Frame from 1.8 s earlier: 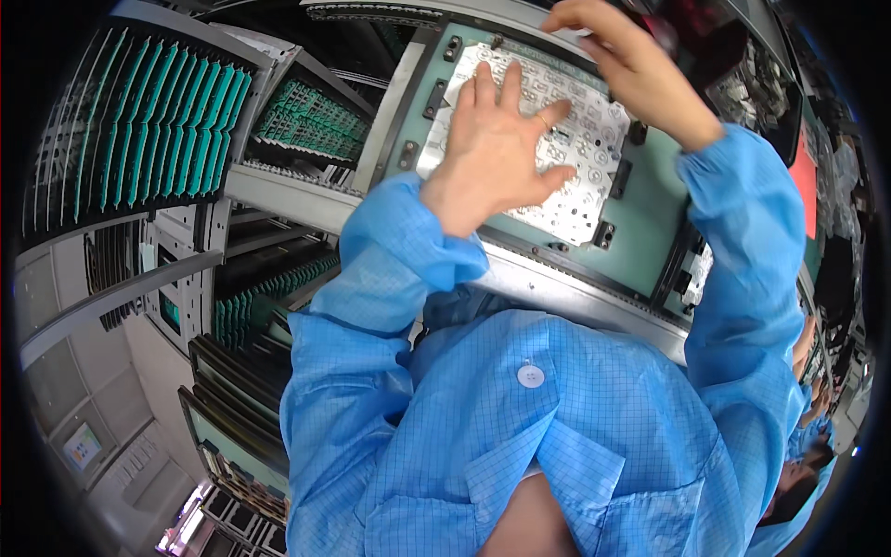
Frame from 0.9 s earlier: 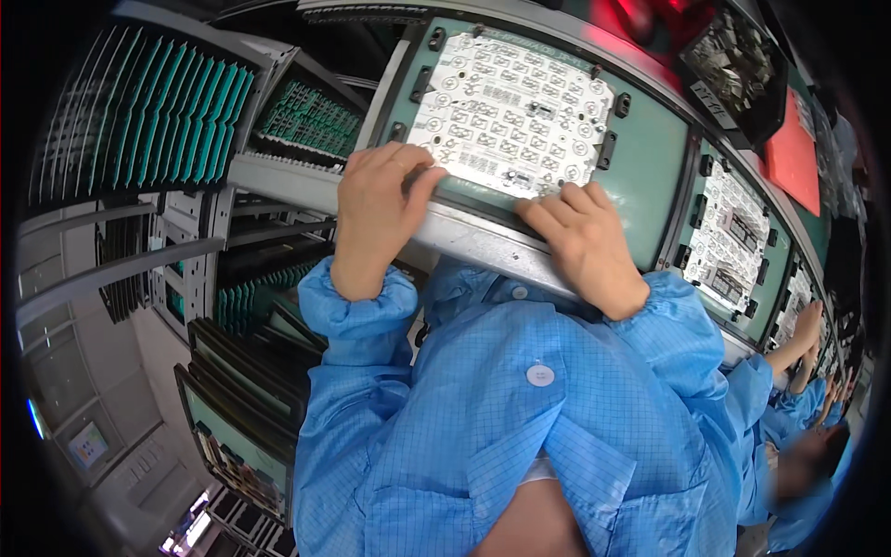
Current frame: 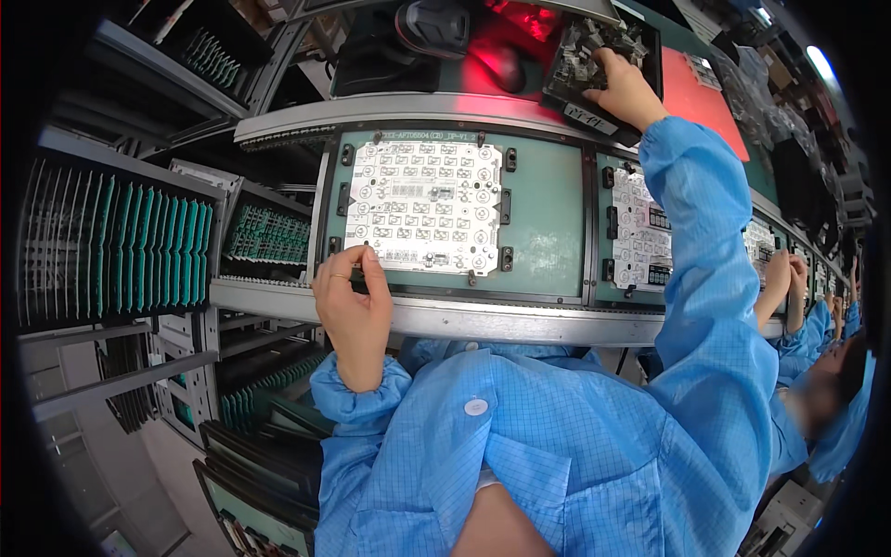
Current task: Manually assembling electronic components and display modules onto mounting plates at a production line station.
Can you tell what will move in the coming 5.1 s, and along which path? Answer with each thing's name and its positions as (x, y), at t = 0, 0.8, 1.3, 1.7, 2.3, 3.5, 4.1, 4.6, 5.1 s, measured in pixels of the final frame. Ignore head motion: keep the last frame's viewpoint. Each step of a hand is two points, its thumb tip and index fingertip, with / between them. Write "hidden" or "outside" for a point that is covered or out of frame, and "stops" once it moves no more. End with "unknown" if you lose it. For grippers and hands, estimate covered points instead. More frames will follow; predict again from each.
bunch of small metal springs: hidden (586, 65) (496, 192) (488, 206) (436, 206) (418, 219) (478, 209) (416, 199) (495, 213)
left hand: (368, 258)/(364, 254) (390, 254)/(388, 251) (500, 217)/(485, 175) (477, 207)/(476, 186) (430, 211)/(425, 195) (428, 216)/(420, 203) (471, 220)/(464, 206) (421, 208)/(409, 194) (508, 227)/(495, 202)
right hand: (590, 89)/(594, 56) (584, 71)/(587, 60) (503, 214)/(496, 181) (504, 225)/(496, 174) (529, 202)/(520, 172) (521, 194)/(520, 187) (491, 218)/(486, 204) (512, 195)/(510, 183) (522, 205)/(508, 164)

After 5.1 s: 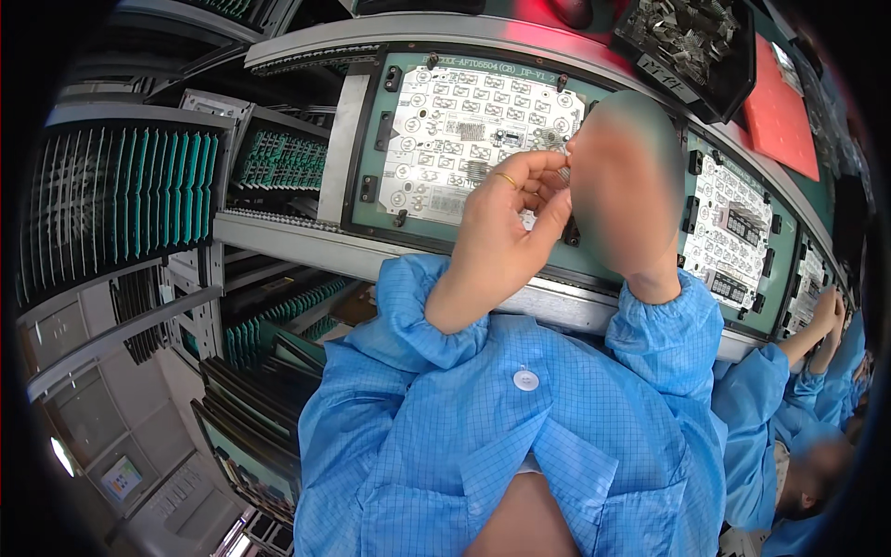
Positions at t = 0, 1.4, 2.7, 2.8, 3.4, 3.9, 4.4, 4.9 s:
bunch of small metal springs: (561, 174) (547, 197) (555, 195) (560, 186) (537, 175) (493, 154) hidden hidden
left hand: (573, 196)/(561, 159) (534, 178)/(550, 218) (566, 202)/(559, 194) (558, 196)/(553, 189) (538, 184)/(548, 183) (494, 159)/(500, 156) (470, 69)/(462, 65) (492, 100)/(502, 79)
right hand: (598, 175)/(587, 118) (580, 188)/(563, 174) (600, 162)/(616, 121) (621, 153)/(631, 117) (556, 184)/(555, 178) (602, 148)/(591, 147) (554, 180)/(552, 159) (569, 128)/(556, 101)

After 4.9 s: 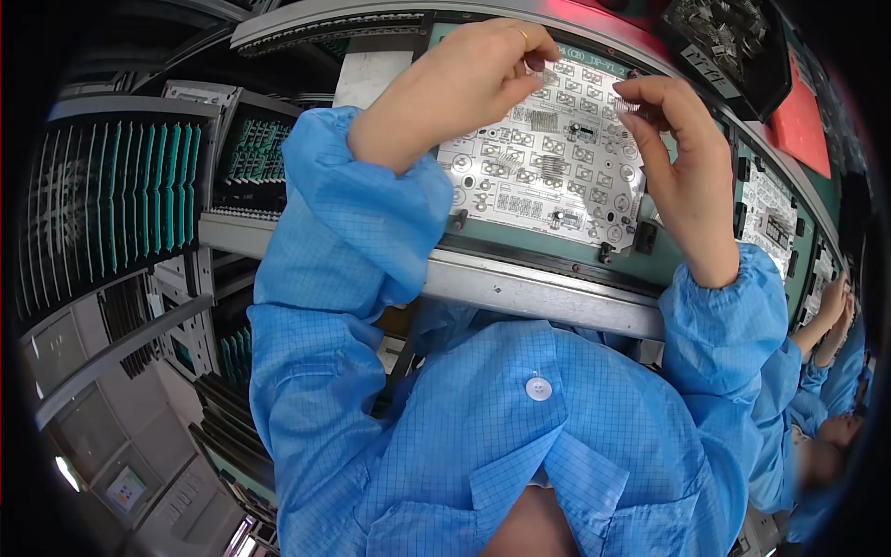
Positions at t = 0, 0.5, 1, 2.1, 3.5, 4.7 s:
left hand: (539, 79)/(551, 55) (548, 92)/(563, 73) (544, 122)/(554, 96) (615, 100)/(626, 88) (573, 173)/(580, 155) (525, 161)/(537, 143)
right hand: (635, 120)/(624, 86) (619, 103)/(604, 75) (587, 102)/(571, 50) (652, 141)/(647, 105) (675, 122)/(675, 82) (608, 200)/(609, 179)

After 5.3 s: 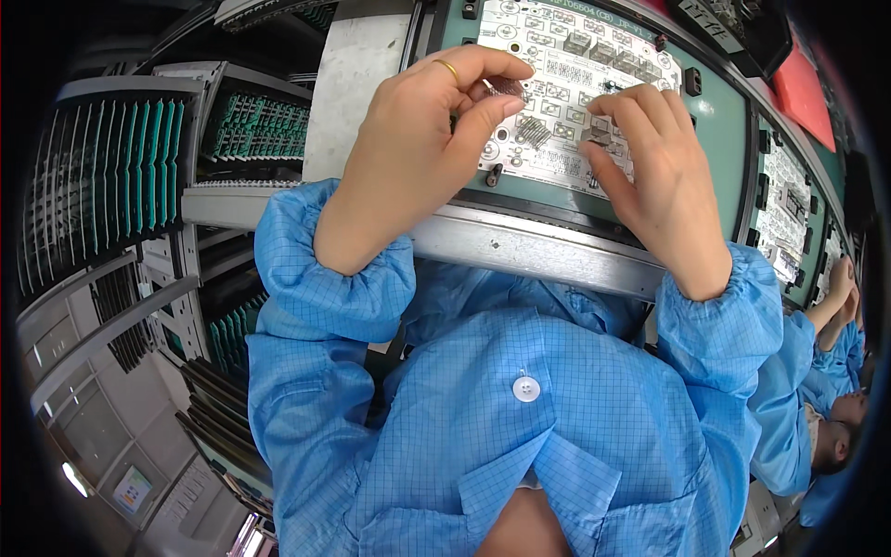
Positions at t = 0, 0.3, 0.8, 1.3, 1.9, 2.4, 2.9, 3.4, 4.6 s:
small metal spring: (504, 89) (516, 94) (569, 127) (575, 131) (587, 133) stops
small metal spring: (533, 132) (547, 134) (690, 145) (632, 148) stops
small metal spring: (694, 179) (694, 179) hidden hidden hidden (700, 182) (667, 163) (649, 152) hidden
left hand: (508, 106)/(517, 78) (517, 114)/(522, 78) (565, 137)/(590, 103) (569, 141)/(600, 101) (512, 106)/(527, 67) (367, 107)/(369, 81) stops
right hand: (595, 149)/(597, 114) (558, 156)/(552, 113) (672, 152)/(685, 122) (645, 166)/(650, 143) (645, 161)/(646, 135) (702, 203)/(700, 165) (672, 178)/(674, 153) (655, 168)/(653, 143) unknown

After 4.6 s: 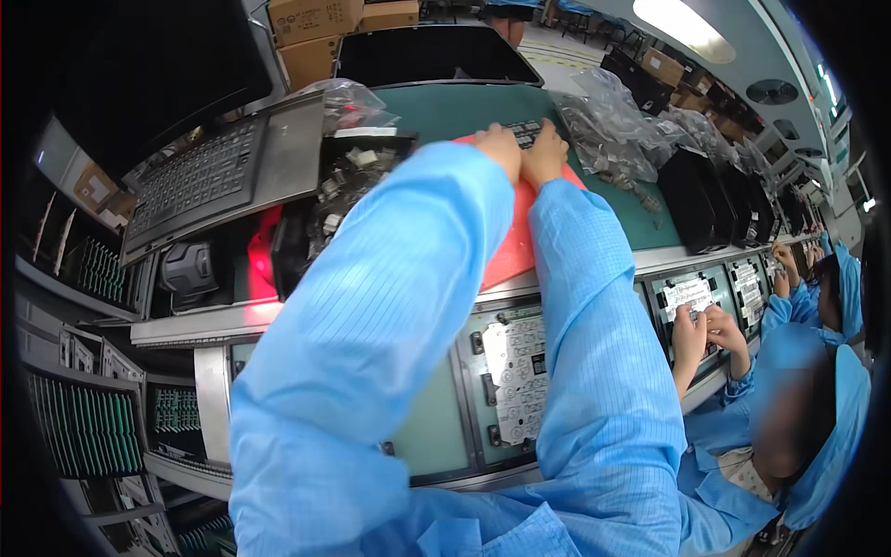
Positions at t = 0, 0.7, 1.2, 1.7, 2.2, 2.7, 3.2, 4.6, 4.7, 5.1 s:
black segment display module: (529, 135) (525, 139) (564, 140) (581, 155) (593, 142) (360, 334) (334, 383) (357, 388) stops
black segment display module: hidden hidden (531, 155) (553, 135) (423, 250) (227, 457) (227, 457) (230, 468) (251, 496) (294, 503)
left hand: (500, 168)/(505, 145) (496, 138)/(514, 126) (510, 153)/(524, 136) (544, 147)/(529, 128) (379, 222)/(352, 196) (234, 467)/(218, 441) (233, 470)/(217, 447) (243, 479)/(227, 449) (271, 504)/(250, 469) (300, 528)/(272, 487)
right hand: (502, 140)/(546, 118) (503, 145)/(550, 122) (549, 132)/(587, 132) (566, 144)/(581, 153) (613, 128)/(582, 129) (358, 380)/(349, 343) (332, 403)/(313, 381) (306, 446)/(297, 431) (300, 508)/(292, 489) (353, 507)/(330, 494)

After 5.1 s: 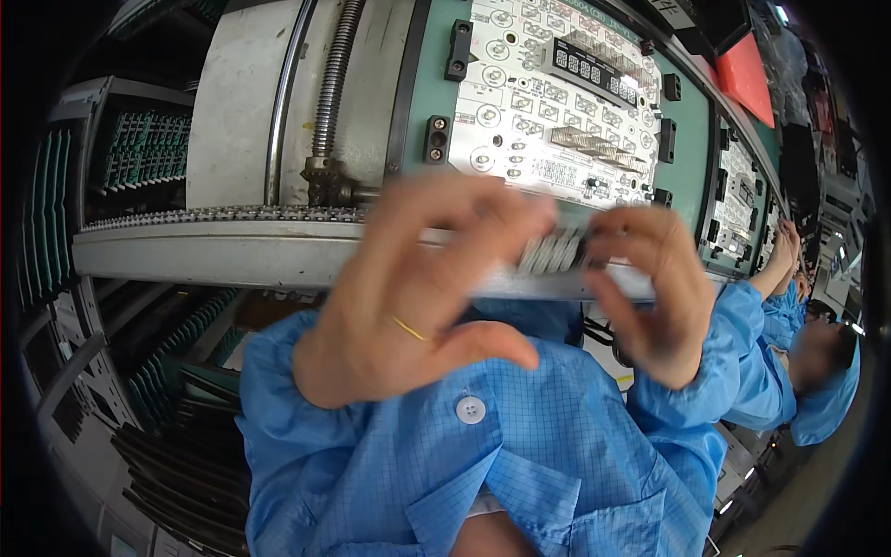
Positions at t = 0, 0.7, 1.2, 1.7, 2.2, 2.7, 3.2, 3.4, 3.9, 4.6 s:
black segment display module: (550, 251) (579, 170) (587, 161) (590, 167) (667, 226) stops
empty green carrier with brown cutout: hidden hidden hidden hidden hidden hidden outside outside outside (256, 98)
green carrier with white circuit board: (571, 114) (571, 114) (571, 114) (571, 114) (594, 123) (683, 176) stops
left hand: (527, 316)/(522, 200) (362, 184)/(368, 102) (318, 165)/(355, 96) (326, 173)/(372, 105) (367, 181)/(392, 111) (267, 269)/(233, 178) outside outside (526, 547)/outside (80, 117)/(92, 152)
right hand: (594, 269)/(600, 236) (612, 198)/(612, 178) (617, 198)/(619, 177) (620, 199)/(623, 180) (631, 269)/(616, 260) (475, 345)/(443, 342) (524, 333)/(500, 334) (483, 412)/(443, 396) outside/(374, 492) (499, 224)/(509, 117)

